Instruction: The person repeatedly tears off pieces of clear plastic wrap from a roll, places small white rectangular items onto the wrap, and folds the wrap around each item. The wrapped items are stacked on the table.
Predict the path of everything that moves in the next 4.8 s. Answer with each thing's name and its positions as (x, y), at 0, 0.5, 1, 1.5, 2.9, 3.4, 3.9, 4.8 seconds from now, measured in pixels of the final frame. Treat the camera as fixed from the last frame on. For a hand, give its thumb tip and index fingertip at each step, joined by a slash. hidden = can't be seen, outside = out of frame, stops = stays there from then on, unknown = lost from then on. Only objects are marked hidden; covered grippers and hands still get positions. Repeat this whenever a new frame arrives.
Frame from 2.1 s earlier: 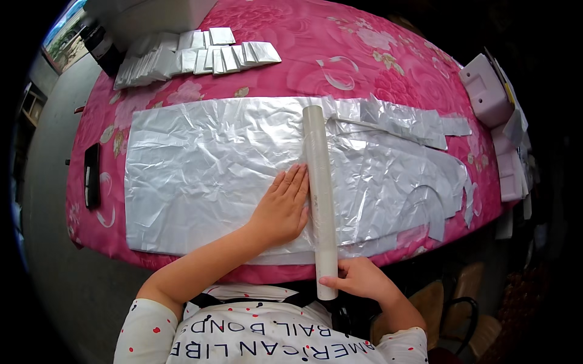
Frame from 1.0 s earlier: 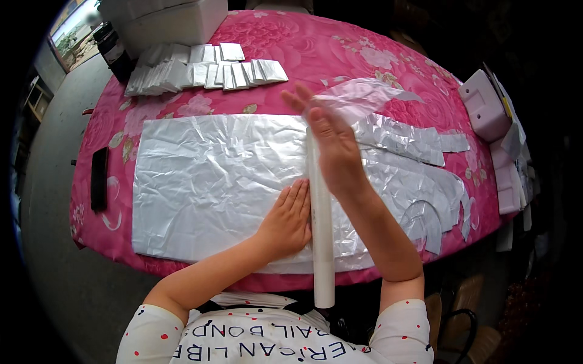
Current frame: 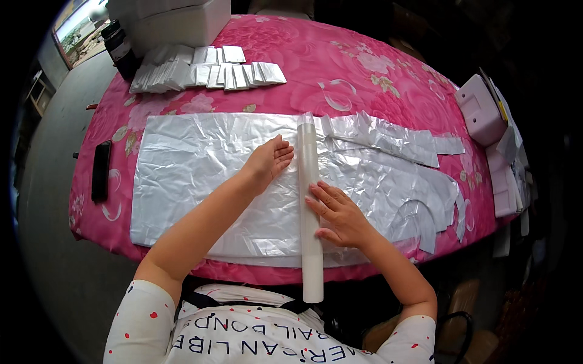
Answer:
white plastic tube: (310, 211) (182, 201) (141, 194) (146, 185) (203, 247) (197, 269) (220, 274) (238, 203)
translucent plastic bag: (241, 182) (179, 182) (139, 175) (144, 160) (210, 214) (225, 206) (279, 183) (246, 175)
left hand: (276, 135)/(289, 144) (110, 195)/(125, 190) (161, 270)/(128, 241) (172, 281)/(165, 256) (184, 287)/(192, 289) (185, 295)/(192, 292) (172, 291)/(179, 271) (237, 280)/(245, 244)
right hand: (313, 232)/(306, 198) (182, 220)/(174, 211) (124, 201)/(118, 173) (145, 189)/(157, 188) (245, 144)/(240, 151) (254, 148)/(256, 155) (315, 122)/(318, 129) (267, 141)/(274, 126)

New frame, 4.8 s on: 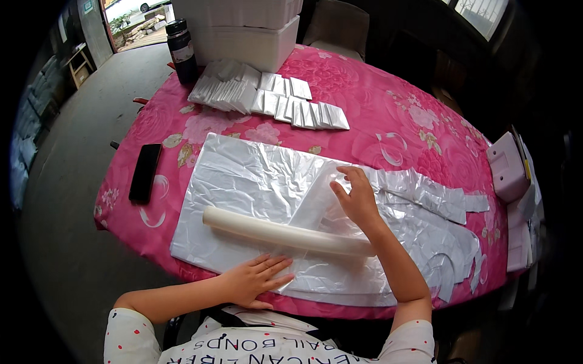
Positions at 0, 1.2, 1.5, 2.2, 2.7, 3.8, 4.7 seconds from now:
white plastic tube: (291, 238) (306, 203) (314, 172) (309, 177) stops
translucent plastic bag: (307, 214) (305, 238) (303, 234) (304, 241) (303, 227) (299, 246) (296, 232)
left hand: (276, 308)/(292, 276) (286, 316)/(309, 295) (276, 300)/(299, 289) (286, 263)/(295, 242) (302, 267)/(301, 232) (281, 267)/(297, 256) (311, 261)/(301, 218)
right hand: (331, 185)/(339, 171) (333, 217)/(325, 197) (335, 192)/(326, 172) (311, 258)/(308, 251) (309, 243)/(315, 244) (311, 263)/(305, 255) (307, 235)/(314, 244)

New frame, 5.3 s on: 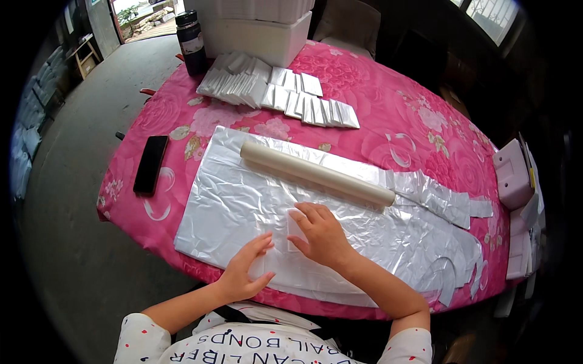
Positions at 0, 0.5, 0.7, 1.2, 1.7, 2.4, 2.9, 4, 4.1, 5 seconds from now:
translucent plastic bag: (301, 230) (233, 265) (253, 247) (318, 82) (322, 87) stops
translucent plastic bag: (351, 232) (321, 225) (322, 221) (319, 222) stops
bunch of folded white plastic bags: (312, 108) (312, 108) (312, 108) (312, 108) (301, 108) (303, 109) (281, 103) (264, 98) (270, 96) (265, 96)
left hand: (274, 275)/(269, 242) (231, 295)/(234, 292) (225, 279)/(225, 270) (219, 255)/(216, 240) (217, 255)/(215, 239) (218, 249)/(217, 232) (221, 251)/(220, 233) (216, 240)/(212, 216) (210, 200)/(204, 168) (261, 108)/(255, 78)
right hand: (291, 238)/(295, 213) (221, 286)/(212, 265) (249, 262)/(249, 256) (327, 82)/(327, 85) (323, 109)/(329, 100) (314, 135)/(334, 104) (275, 123)/(301, 97) (259, 120)/(290, 94) (261, 120)/(292, 95) (256, 121)/(288, 96)

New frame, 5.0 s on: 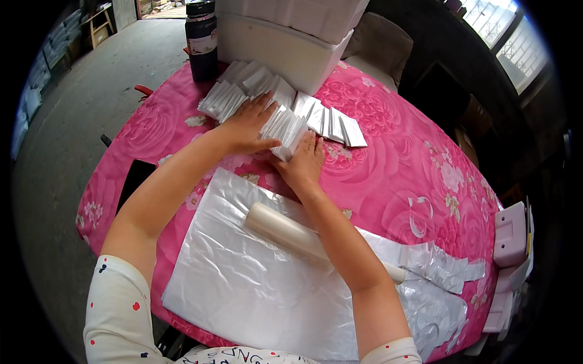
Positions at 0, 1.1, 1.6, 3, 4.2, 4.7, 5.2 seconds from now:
white plastic tube: (324, 248) (324, 248) (324, 248) (333, 322) (344, 325) (347, 327) (359, 334)
translucent plastic bag: (314, 282) (314, 282) (314, 282) (314, 282) (314, 282) (370, 309) (358, 291)
bunch of folded white plastic bags: (285, 132) (295, 142) (293, 136) (306, 148) stops
left hand: (277, 146)/(275, 103) (250, 170)/(259, 145) (280, 175)/(284, 165) (339, 349)/(359, 323) (348, 348)/(366, 323) (351, 348)/(369, 324) (365, 352)/(368, 336)
right hand: (268, 157)/(311, 132) (299, 180)/(327, 153) (299, 182)/(314, 155) (394, 318)/(405, 300) (441, 314)/(446, 307) (450, 323)/(451, 324) (347, 363)/(355, 357)

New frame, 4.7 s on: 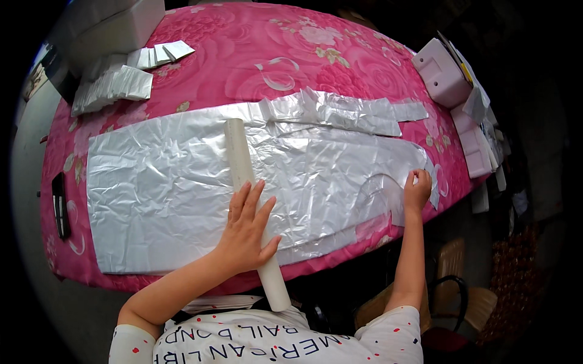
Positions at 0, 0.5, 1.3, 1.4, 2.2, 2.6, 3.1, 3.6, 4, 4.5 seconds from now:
white plastic tube: (251, 214) (251, 213) (251, 213) (251, 213) (251, 213) (251, 213) (251, 213) (251, 213) (251, 213) (265, 211)
translucent plastic bag: (278, 187) (285, 183) (227, 202) (234, 202) (232, 207) (237, 211) (233, 206) (240, 201) (215, 199) (209, 195)
left hand: (276, 239)/(273, 200) (272, 232)/(273, 213) (160, 249)/(157, 248) (196, 260)/(186, 256) (200, 256)/(196, 259) (187, 248)/(169, 248) (197, 247)/(200, 239) (123, 219)/(126, 224) (109, 222)/(109, 225) (106, 218)/(104, 211)
right hand: (411, 172)/(414, 173) (263, 255)/(262, 242) (262, 278)/(280, 254) (227, 285)/(239, 256) (207, 261)/(208, 244) (227, 245)/(226, 241) (222, 240)/(217, 238) (391, 166)/(387, 166) (332, 238)/(339, 238) (278, 287)/(284, 281)

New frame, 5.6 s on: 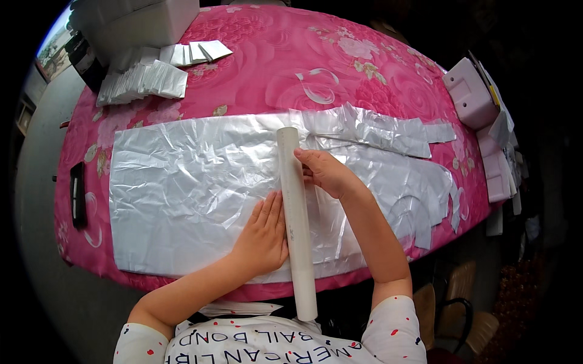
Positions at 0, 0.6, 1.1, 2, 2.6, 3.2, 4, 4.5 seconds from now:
white plastic tube: (296, 223) (298, 224) (298, 224) (296, 226) (197, 243) (146, 231) (153, 218) (180, 213)
translucent plastic bag: (251, 191) (255, 183) (218, 186) (211, 194) (190, 219) (140, 203) (148, 191) (180, 184)
left hand: (289, 237)/(283, 201) (287, 239)/(283, 202) (292, 236)/(286, 201) (252, 134)/(272, 141) (117, 196)/(135, 189) (143, 291)/(138, 277) (158, 303)/(177, 275) (157, 262)/(189, 261)
right hand: (295, 152)/(288, 162) (431, 99)/(421, 85) (146, 200)/(150, 185) (306, 245)/(302, 212) (154, 305)/(135, 271) (131, 243)/(121, 219) (131, 168)/(141, 154) (155, 210)/(167, 192)

